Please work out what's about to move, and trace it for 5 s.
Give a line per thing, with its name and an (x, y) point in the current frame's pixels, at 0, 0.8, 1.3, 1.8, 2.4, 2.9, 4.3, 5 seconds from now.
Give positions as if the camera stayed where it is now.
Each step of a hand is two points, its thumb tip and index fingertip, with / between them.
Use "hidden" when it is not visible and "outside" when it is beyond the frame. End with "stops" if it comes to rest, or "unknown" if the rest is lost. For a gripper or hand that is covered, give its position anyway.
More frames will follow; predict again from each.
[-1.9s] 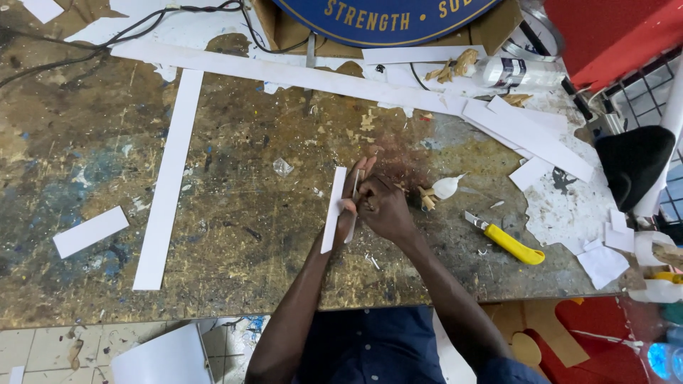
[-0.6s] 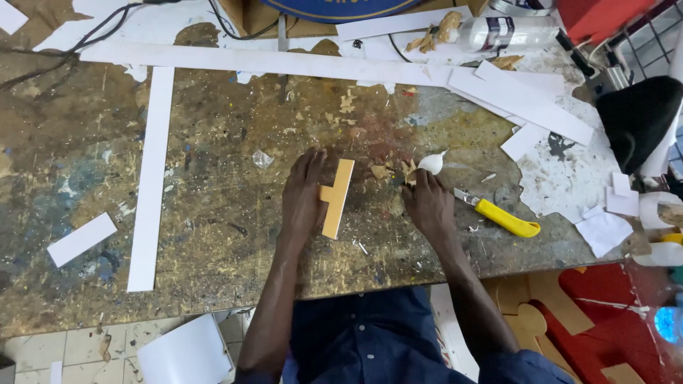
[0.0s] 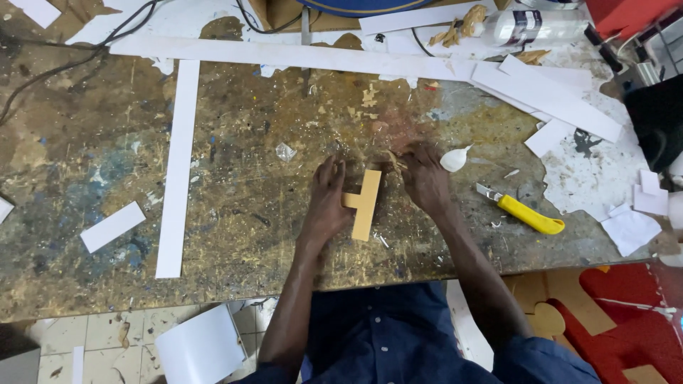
white and gold letter H cutout: (350, 201) (372, 198) (374, 187) (374, 187) (374, 187) (374, 187) (374, 187) (360, 159)
crumpled brown backing paper: (397, 162) (519, 136) (629, 112) stops
very long white strip: (341, 60) (341, 60) (341, 60) (345, 58) (350, 77) (338, 94) (332, 76) (332, 76)
medium white strip: (178, 169) (178, 169) (178, 169) (178, 169) (178, 169) (178, 169) (216, 180) (232, 175)
left hand: (358, 210)/(343, 160) (384, 198)/(364, 153) (344, 170)/(364, 147) (358, 93)/(366, 65) (326, 79)/(334, 70) (289, 94)/(300, 57) (241, 156)/(223, 133) (339, 190)/(299, 151)
right hand: (403, 170)/(400, 158) (514, 174)/(491, 150) (364, 178)/(360, 137) (359, 147)/(365, 130) (367, 139)/(372, 130) (373, 147)/(391, 113) (375, 201)/(386, 161) (384, 178)/(379, 175)

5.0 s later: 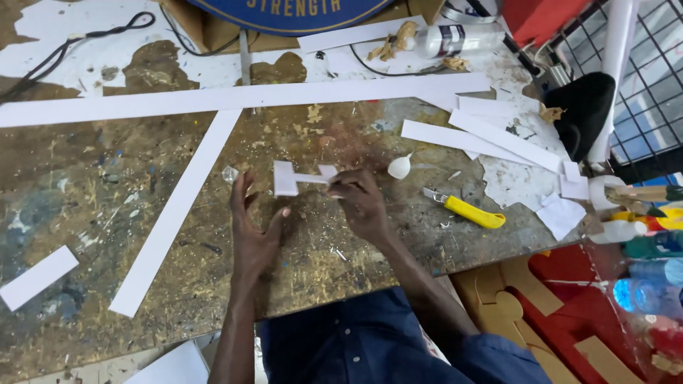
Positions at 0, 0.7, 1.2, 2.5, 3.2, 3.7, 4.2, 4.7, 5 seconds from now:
white and gold letter H cutout: (307, 178) (247, 199) (259, 198) (318, 193) (311, 190) (310, 198) (304, 205) (297, 200) (297, 200)
left hand: (288, 211)/(242, 175) (236, 205)/(222, 204) (252, 210)/(240, 204) (363, 210)/(340, 153) (242, 177)/(250, 156) (280, 231)/(275, 209) (278, 230)/(274, 211) (92, 202)/(84, 184) outside
right hand: (334, 194)/(327, 192) (320, 203)/(318, 171) (321, 204)/(319, 182) (352, 200)/(344, 181) (337, 190)/(328, 178) (326, 202)/(330, 178) (294, 228)/(291, 210) (157, 240)/(141, 218) (88, 239)/(83, 214)

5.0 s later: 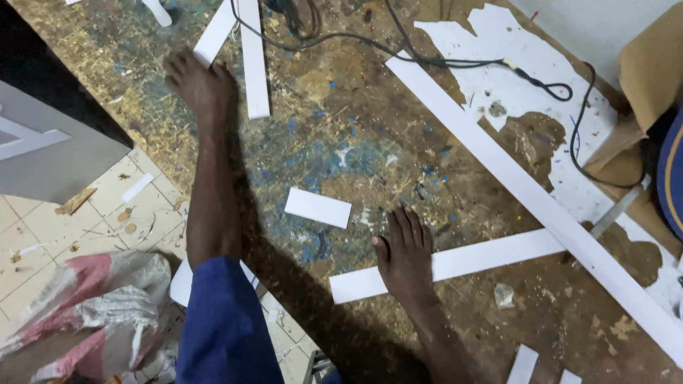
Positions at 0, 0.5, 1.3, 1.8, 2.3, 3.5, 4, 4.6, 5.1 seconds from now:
white and gold letter H cutout: (534, 371) (534, 371) (534, 371) (534, 371) (534, 371) (534, 371) (534, 371) (534, 371) outside
long flexible white strip: (218, 30) (226, 14) (281, 117) (508, 226) outside outside outside outside outside
left hand: (224, 62)/(193, 43) (251, 74)/(225, 54) (369, 160)/(389, 152) (376, 139)/(377, 135) (570, 332)/(623, 310) (675, 307)/(593, 239) (479, 248)/(457, 243) outside outside
right hand: (375, 239)/(387, 213) (263, 118)/(278, 73) (429, 170)/(421, 158) (618, 297)/(622, 281) outside/(659, 356) outside outside outside outside

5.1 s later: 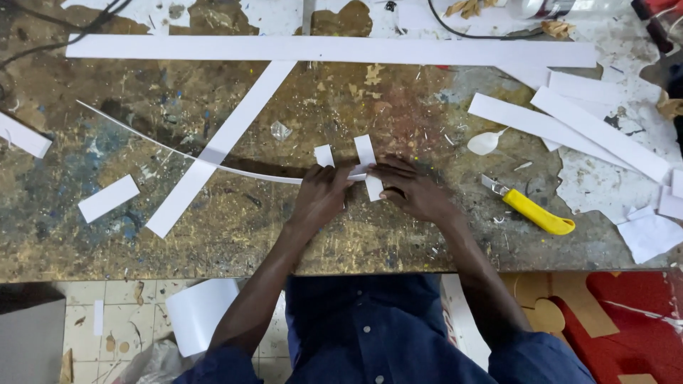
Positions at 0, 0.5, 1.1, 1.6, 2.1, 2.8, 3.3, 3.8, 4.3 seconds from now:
white and gold letter H cutout: (350, 174) (335, 173) (333, 177) (332, 179) (334, 172) stops
long flexible white strip: (219, 166) (207, 151) (205, 154) (225, 163) (238, 171) (246, 175) (248, 177) (231, 178) (229, 177)
left hand: (353, 180)/(352, 167) (340, 189)/(343, 184) (342, 206)/(347, 207) (348, 211)/(347, 207) (343, 219)/(347, 198) (341, 197)/(350, 195) (333, 205)/(341, 208) stops
right hand: (375, 192)/(367, 171) (353, 206)/(355, 177) (363, 195)/(356, 190) (362, 197)/(356, 192) (358, 197)/(354, 189) stops

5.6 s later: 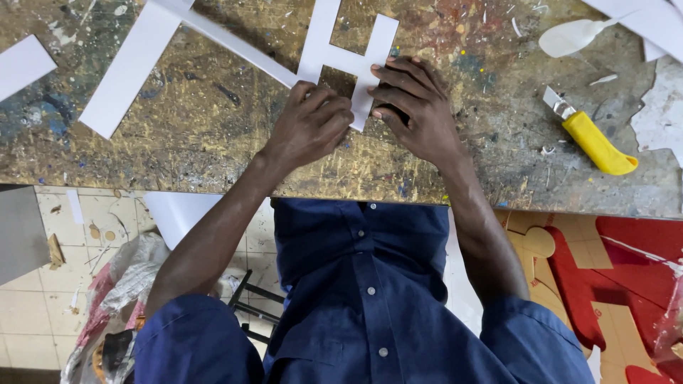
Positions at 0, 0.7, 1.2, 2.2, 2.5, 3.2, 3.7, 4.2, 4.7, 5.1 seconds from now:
long flexible white strip: (229, 42) (247, 36) (243, 39) (241, 36) (238, 27) (236, 24) (235, 26) (230, 22) (230, 9) (230, 4)
small white glue bottle: (569, 37) (569, 37) (569, 37) (569, 37) (569, 37) (569, 37) (481, 44) (420, 49) (408, 71) (406, 71)
left hand: (344, 112)/(345, 118) (340, 110)/(358, 115) (347, 110)/(354, 114) (348, 110)/(352, 115) (348, 112)/(353, 116) (347, 116)/(353, 115) (350, 114)/(350, 115) (348, 125)/(353, 122) (354, 125)/(352, 125) (355, 123)/(353, 122)
right hand: (375, 107)/(370, 92) (374, 108)/(371, 94) (374, 108)/(371, 92) (374, 106)/(371, 91) (377, 108)/(373, 93) (567, 46)/(647, 22) (474, 57)/(493, 14) (413, 55)/(415, 45) (390, 79)/(396, 60) (388, 80)/(394, 63)

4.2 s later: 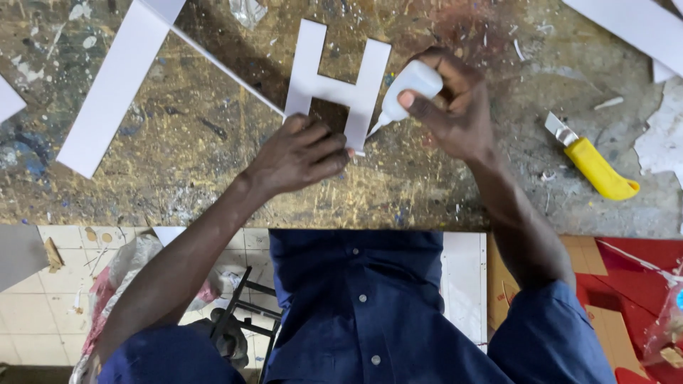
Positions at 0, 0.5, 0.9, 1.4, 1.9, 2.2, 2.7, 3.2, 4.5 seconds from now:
long flexible white strip: (208, 57) (206, 45) (206, 41) (202, 42) (206, 42) (207, 39) (203, 37) (199, 35) (199, 43)
small white glue bottle: (412, 87) (399, 105) (398, 104) (395, 103) (394, 106) (391, 110) (399, 111) (403, 104) (494, 43)
right hand: (405, 96)/(407, 81) (381, 122)/(387, 98) (379, 123)/(385, 102) (378, 122)/(383, 101) (377, 127)/(381, 103) (373, 130)/(378, 104) (381, 133)/(385, 107) (385, 125)/(389, 103) (470, 52)/(498, 21)

